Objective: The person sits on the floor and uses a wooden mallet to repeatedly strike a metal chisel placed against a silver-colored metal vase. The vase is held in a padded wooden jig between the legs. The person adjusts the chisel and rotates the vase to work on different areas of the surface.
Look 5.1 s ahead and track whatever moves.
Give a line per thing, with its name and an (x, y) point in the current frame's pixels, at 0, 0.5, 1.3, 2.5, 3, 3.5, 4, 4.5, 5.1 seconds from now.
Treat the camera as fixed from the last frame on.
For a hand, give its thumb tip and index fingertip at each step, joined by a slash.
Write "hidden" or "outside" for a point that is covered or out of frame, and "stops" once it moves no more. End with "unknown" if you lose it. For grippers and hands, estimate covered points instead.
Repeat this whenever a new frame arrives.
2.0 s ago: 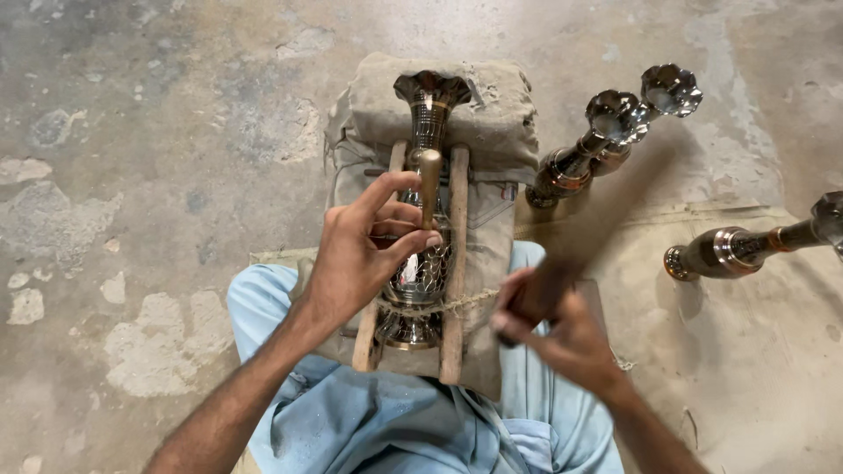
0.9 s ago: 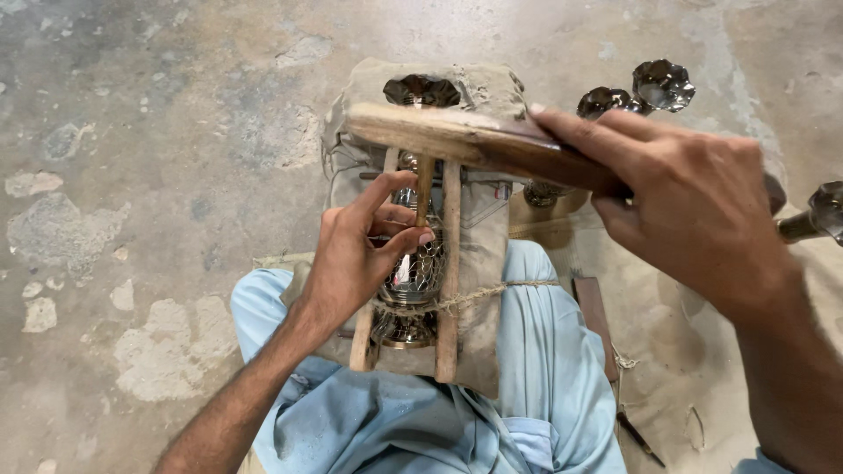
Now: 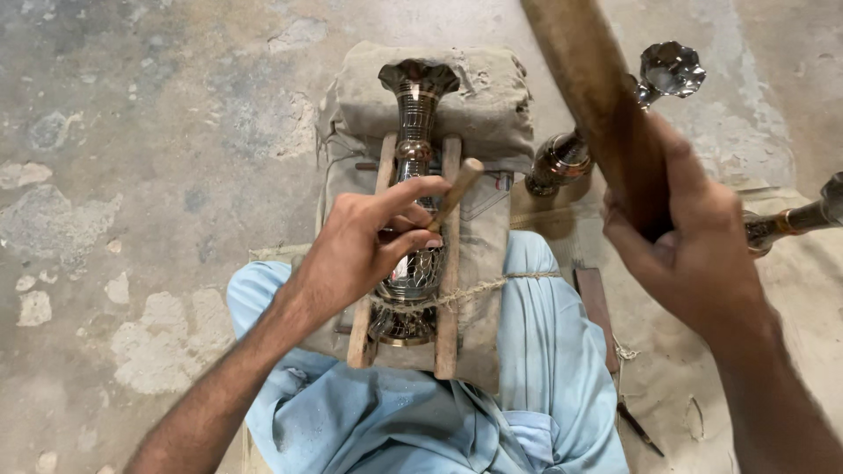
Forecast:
wooden mallet stick: (609, 112) (623, 230) (596, 282) (617, 154) (640, 95) (631, 96) (576, 221) (604, 109) (583, 212)
small brown-handled chisel: (453, 198) (482, 226) (496, 253) (457, 198) (429, 202) (425, 198) (431, 171) (436, 174) (470, 195)
left hand: (433, 237)/(448, 181) (442, 250)/(478, 209) (444, 259)/(494, 240) (428, 240)/(447, 188) (411, 242)/(416, 182) (410, 241)/(414, 184) (419, 220)/(420, 167) (420, 220)/(428, 171) (435, 232)/(463, 184)
right hand: (617, 220)/(620, 127) (584, 286)/(616, 232) (570, 319)/(606, 296) (612, 225)/(639, 146) (609, 196)/(634, 120) (610, 210)/(606, 108) (600, 255)/(565, 190) (628, 211)/(612, 120) (592, 266)/(600, 192)

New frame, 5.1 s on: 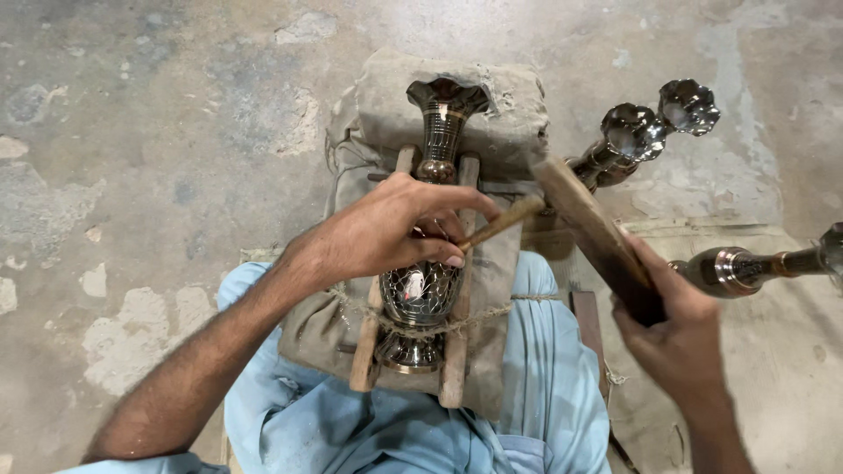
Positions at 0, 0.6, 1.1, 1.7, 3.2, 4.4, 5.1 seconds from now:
wooden mallet stick: (606, 248) (613, 315) (604, 310) (712, 201) (593, 120) (593, 239) (624, 105)
small brown-handled chisel: (499, 225) (515, 269) (512, 284) (482, 211) (421, 182) (453, 189) (430, 182)
left hand: (459, 259)/(492, 212) (466, 276)/(514, 260) (461, 270)/(498, 270) (447, 256)/(473, 209) (424, 237)/(412, 174) (433, 241)/(449, 176) (419, 235)/(424, 177)
right hand: (609, 302)/(627, 231) (584, 332)/(629, 302) (594, 331)/(622, 311) (637, 273)/(684, 221) (653, 181)/(628, 88) (651, 277)/(623, 212) (646, 182)/(641, 87)

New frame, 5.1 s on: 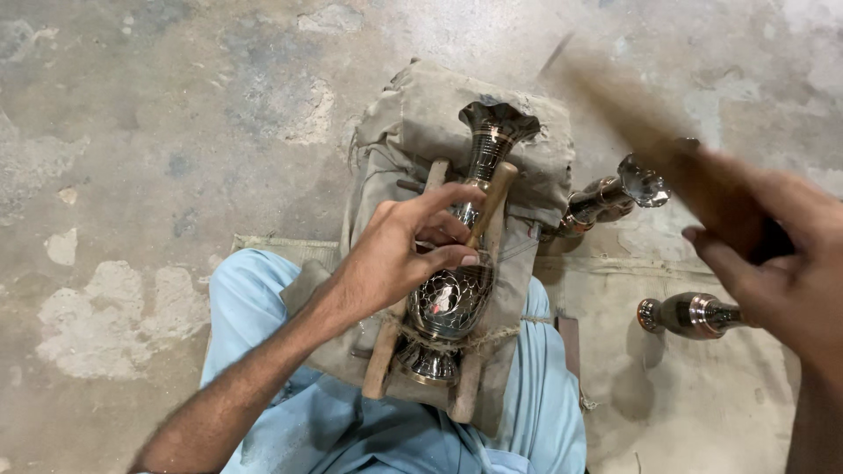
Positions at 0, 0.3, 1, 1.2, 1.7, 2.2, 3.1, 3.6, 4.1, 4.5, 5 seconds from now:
wooden mallet stick: (685, 165) (673, 149) (651, 184) (681, 153) (650, 184) (614, 320) (624, 334) (636, 302) (646, 307) (648, 307) (605, 334)
small brown-handled chisel: (490, 205) (474, 199) (473, 203) (477, 201) (459, 192) (262, 259) (464, 289) (456, 288) (453, 291) (464, 281) (525, 305)
left hand: (470, 255)/(484, 199) (468, 256)/(467, 194) (466, 255)/(470, 191) (458, 251)/(467, 185) (454, 244)/(458, 188) (294, 289)/(261, 249) (464, 315)/(462, 267) (459, 315)/(457, 273) (463, 314)/(453, 273) (469, 312)/(458, 268) (475, 322)/(519, 297)
right hand: (692, 237)/(706, 153) (702, 230)/(674, 149) (718, 225)/(686, 145) (724, 221)/(717, 133) (716, 234)/(678, 147) (595, 358)/(614, 317) (645, 375)/(642, 316) (716, 368)/(728, 303) (731, 382)/(738, 294) (729, 366)/(734, 292) (613, 364)/(614, 314)

